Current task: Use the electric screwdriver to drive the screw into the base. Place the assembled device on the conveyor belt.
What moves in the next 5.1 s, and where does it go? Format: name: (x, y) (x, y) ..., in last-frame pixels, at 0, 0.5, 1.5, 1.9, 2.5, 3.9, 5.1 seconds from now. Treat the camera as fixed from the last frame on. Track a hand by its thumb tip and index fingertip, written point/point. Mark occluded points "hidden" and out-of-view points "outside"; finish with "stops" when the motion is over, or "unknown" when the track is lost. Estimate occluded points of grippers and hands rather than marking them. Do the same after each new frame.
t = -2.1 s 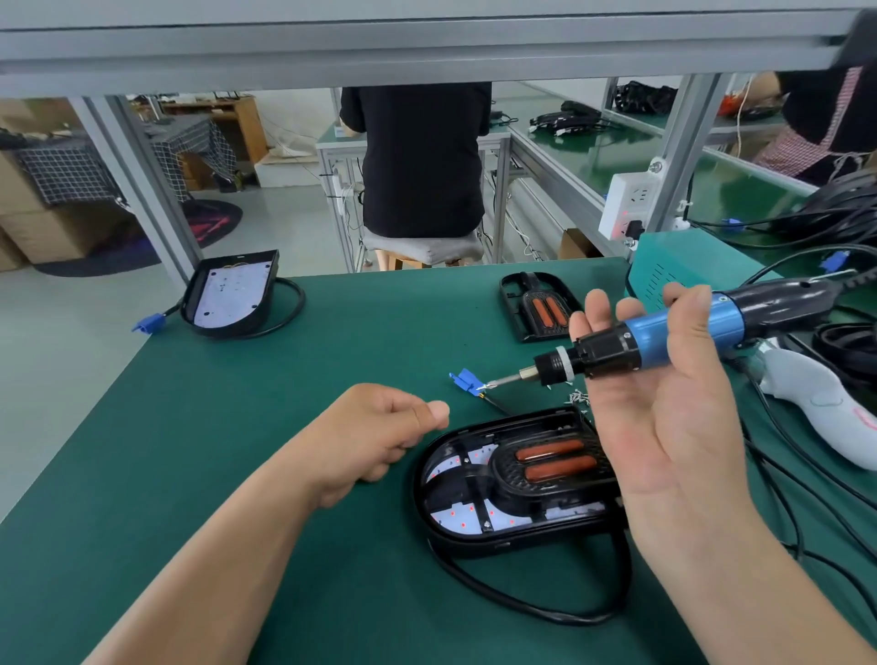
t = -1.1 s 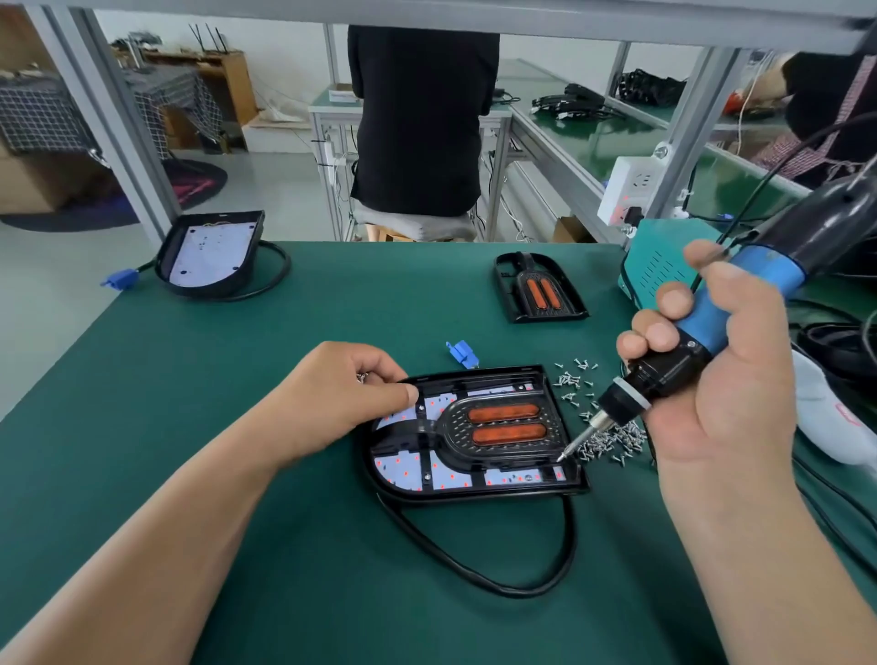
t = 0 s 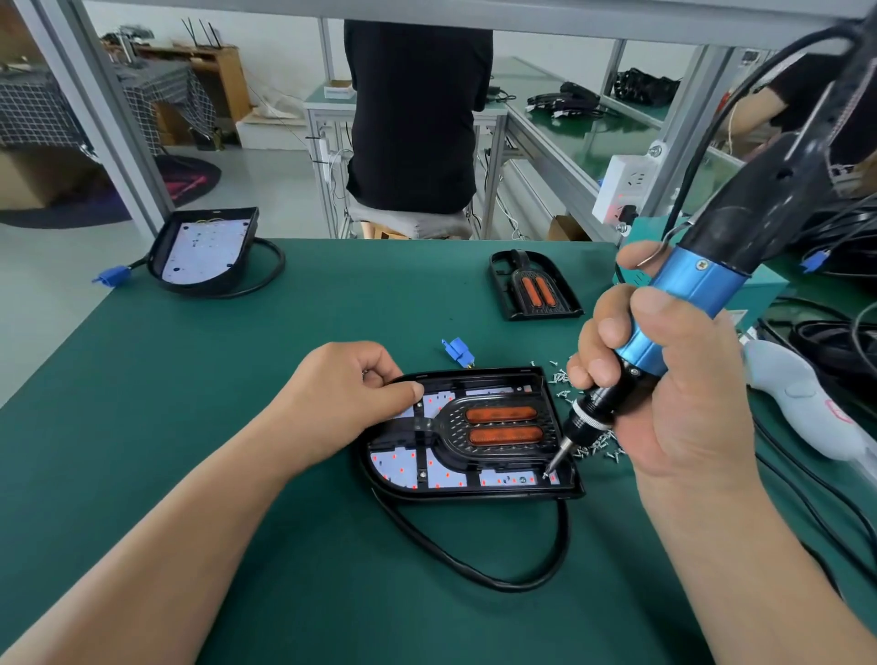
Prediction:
blue and black electric screwdriver: (678, 304) (666, 306) (785, 309) (738, 307) (696, 376) (699, 387) (699, 387)
assembled black lamp with orange strips: (466, 433) (465, 434) (465, 433) (465, 431) (465, 432) (433, 424) (462, 447)
handful of small silver screws: hidden hidden (363, 375) (364, 376) (361, 376) (333, 366) hidden
left hand: (415, 387)/(394, 394) (418, 384)/(395, 392) (417, 384)/(396, 390) (416, 381)/(398, 387) (417, 383)/(397, 388) (389, 376)/(378, 376) (370, 330)/(367, 365)
right hand: (627, 299)/(617, 265) (606, 310)/(607, 277) (809, 254)/(757, 278) (701, 309)/(716, 300) (668, 391)/(698, 367) (507, 412)/(538, 411) (508, 396)/(481, 366)

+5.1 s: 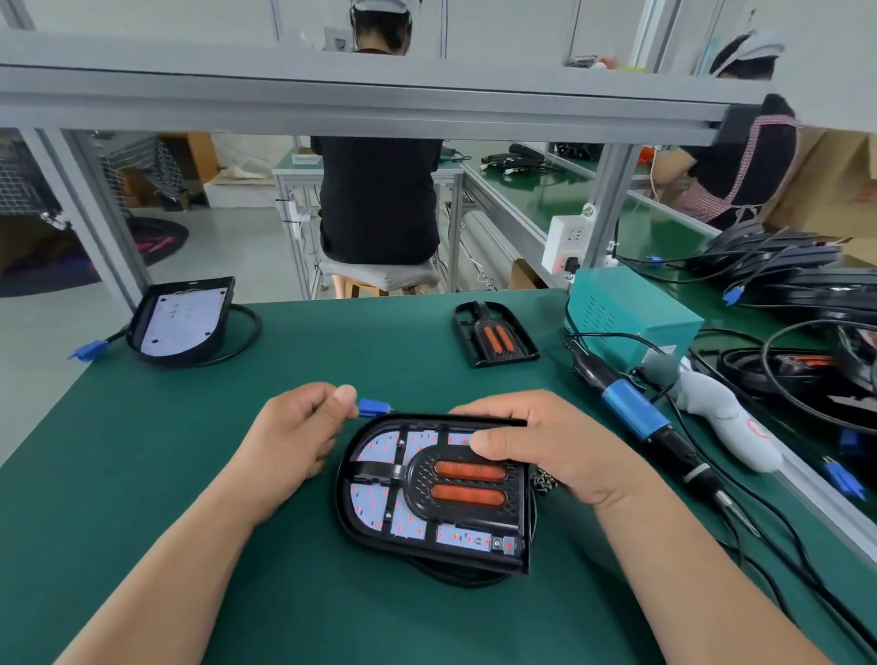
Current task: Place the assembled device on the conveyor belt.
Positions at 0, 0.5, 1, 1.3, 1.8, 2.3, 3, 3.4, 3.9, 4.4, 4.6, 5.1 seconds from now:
assembled black lamp with orange strips: (436, 491) (567, 344) (803, 278) outside outside (875, 336) outside (871, 337) hidden hidden hidden hidden
black lamp base with white LED board: (182, 321) (182, 321) (182, 321) (182, 321) (182, 321) (182, 321) (182, 321) (182, 321) (182, 321) (182, 321) (182, 321) (216, 326)
left hand: (348, 389)/(345, 421) (337, 386)/(337, 421) (329, 385)/(327, 417) (322, 387)/(321, 418) (323, 391)/(322, 421) (326, 389)/(325, 420) (341, 383)/(339, 422) (340, 381)/(342, 422) (331, 371)/(334, 413) (282, 374)/(287, 394) (253, 365)/(269, 391) (239, 368)/(252, 392)
right hand: (474, 440)/(449, 415) (617, 330)/(603, 304) (865, 298)/(854, 268) outside outside outside (859, 364)/outside (676, 344)/(678, 317) (416, 366)/(408, 365) (267, 360)/(260, 339) (238, 357)/(226, 317) (236, 359)/(229, 349)

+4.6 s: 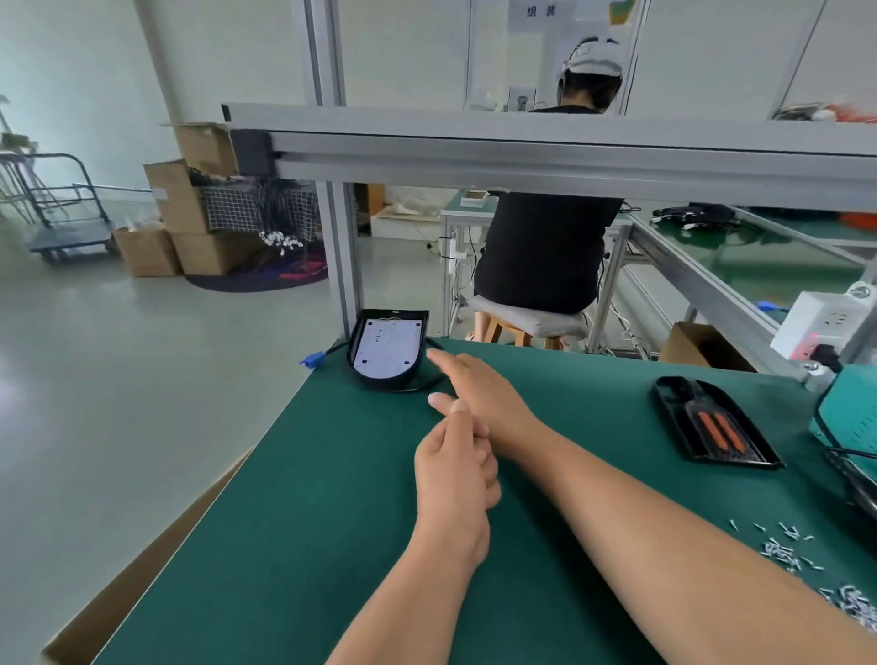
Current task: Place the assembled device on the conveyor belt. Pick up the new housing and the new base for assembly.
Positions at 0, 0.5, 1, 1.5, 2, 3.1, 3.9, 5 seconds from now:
blue and black electric screwdriver: (866, 494) (866, 494) (866, 494) (866, 494) (866, 494) (866, 494) (866, 494) outside
black lamp base with white LED board: (388, 347) (409, 356) (485, 420) (526, 479) (605, 575) (630, 598) (654, 611) (739, 664)
black housing cover with orange strips: (714, 422) (714, 422) (714, 422) (714, 422) (707, 418) (669, 577) (665, 600) (756, 651)
left hand: (466, 410)/(481, 442) (450, 410)/(466, 440) (429, 412)/(415, 444) (486, 444)/(494, 443) (563, 509)/(567, 497) (544, 444)/(539, 495) (564, 507)/(557, 508) (455, 430)/(467, 422)
right hand: (437, 394)/(430, 353) (432, 394)/(424, 382) (487, 492)/(491, 463) (649, 448)/(644, 429) (671, 446)/(719, 442) outside/(664, 536) (694, 635)/(640, 570) outside

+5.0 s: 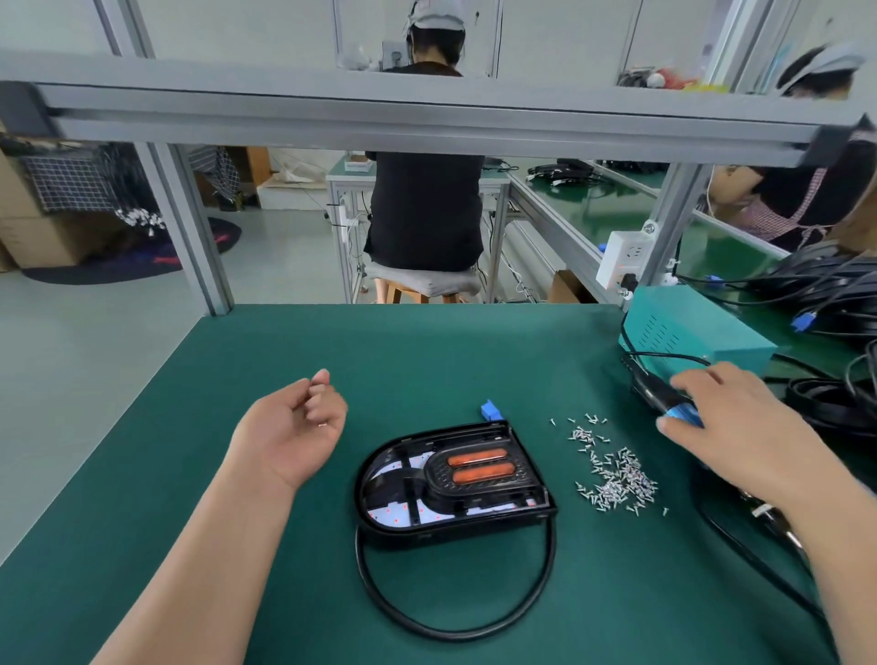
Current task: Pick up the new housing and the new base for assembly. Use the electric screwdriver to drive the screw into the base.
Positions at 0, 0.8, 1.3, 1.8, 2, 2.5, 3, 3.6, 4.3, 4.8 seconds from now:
blue and black electric screwdriver: (696, 425) (695, 420) (670, 369) (603, 361) (608, 363) (601, 386) (593, 400) (603, 385) (619, 387) (614, 387)
handful of small silver screws: hidden hidden (306, 411) (332, 411) (349, 411) hidden hidden (366, 458) (394, 469) hidden
small silver screw: hidden hidden hidden hidden hidden hidden hidden (426, 431) (461, 445) (463, 449)
left hand: (319, 385)/(328, 375) (323, 392)/(325, 382) (315, 396)/(317, 378) (345, 401)/(365, 390) (363, 397)/(372, 390) (403, 399)/(417, 415) (407, 426)/(422, 426) (420, 437)/(439, 435) (450, 455)/(464, 450) (453, 458)/(471, 453)
right hand: (660, 419)/(673, 391) (680, 429)/(701, 427) (642, 353)/(639, 355) (591, 325)/(587, 342) (602, 322)/(595, 337) (596, 343)/(593, 347) (589, 353)/(574, 354) (597, 334)/(601, 340) (626, 338)/(617, 339) (617, 339)/(611, 341)

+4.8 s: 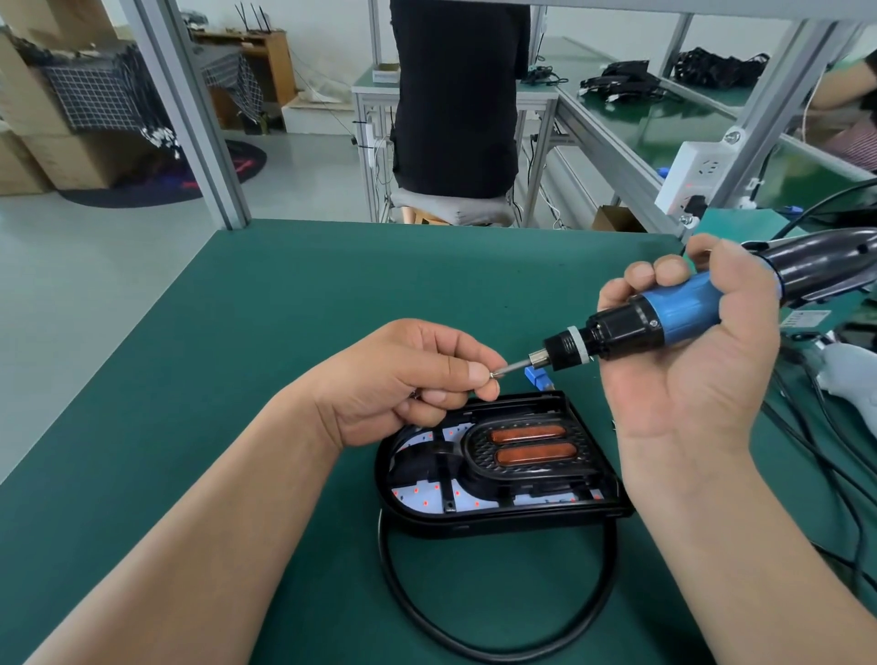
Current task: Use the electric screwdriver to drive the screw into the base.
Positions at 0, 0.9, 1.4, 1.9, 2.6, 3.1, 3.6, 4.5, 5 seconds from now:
blue and black electric screwdriver: (689, 307) (684, 303) (654, 312) (628, 310) (596, 312) (578, 310) (633, 302) (657, 299) (658, 297)
black lamp base with white LED board: (502, 463) (502, 463) (505, 470) (515, 482) (517, 484) (520, 481) stops
black housing cover with orange strips: (508, 450) (508, 450) (511, 456) (523, 471) (526, 472) (528, 467) stops
handful of small silver screws: hidden hidden hidden hidden hidden hidden (412, 385) (429, 351) (425, 354)
small silver screw: (491, 376) (490, 374) (481, 406) (472, 423) (448, 434) (441, 435) hidden hidden hidden
left hand: (478, 385)/(499, 380) (445, 346)/(456, 366) (437, 422)/(429, 428) (450, 412)/(449, 423) (452, 412)/(449, 422) (454, 410)/(451, 422) (441, 375)/(456, 393) (446, 329)/(457, 344) (445, 326)/(454, 346)
right hand: (696, 253)/(687, 256) (709, 243)/(679, 261) (657, 261)/(648, 264) (617, 260)/(614, 257) (583, 274)/(566, 246) (542, 285)/(541, 276) (619, 247)/(616, 231) (663, 244)/(650, 236) (658, 247)/(649, 238)

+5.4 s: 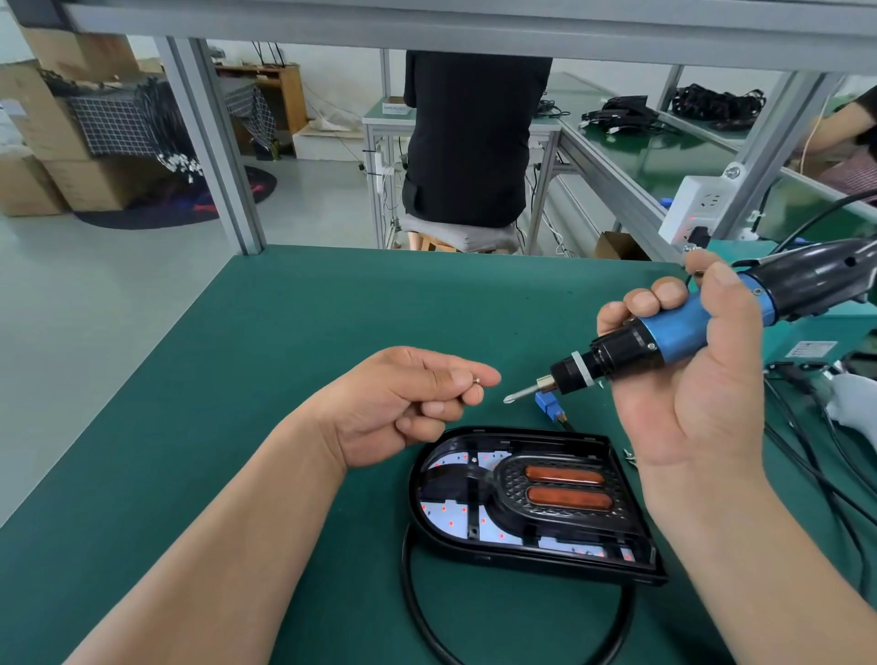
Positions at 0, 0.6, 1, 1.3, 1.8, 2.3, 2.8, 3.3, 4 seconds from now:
blue and black electric screwdriver: (688, 326) (696, 323) (692, 322) (687, 322) (686, 322) (686, 322) (688, 327) (620, 356) (603, 367)
small silver screw: (477, 380) (499, 390) (499, 391) (500, 392) (501, 392) (495, 393) (502, 449) (478, 514) (466, 529)
left hand: (469, 389)/(492, 388) (491, 396)/(491, 406) (492, 395)/(494, 405) (491, 395)/(494, 405) (489, 403)/(495, 410) (489, 384)/(500, 400) (480, 441)/(472, 444) (468, 425)/(455, 433) (472, 427)/(459, 434)
right hand: (694, 275)/(683, 268) (708, 268)/(693, 267) (701, 270)/(691, 267) (696, 271)/(692, 271) (700, 268)/(688, 270) (734, 270)/(685, 274) (697, 263)/(671, 268) (599, 306)/(580, 296) (558, 338)/(549, 315)

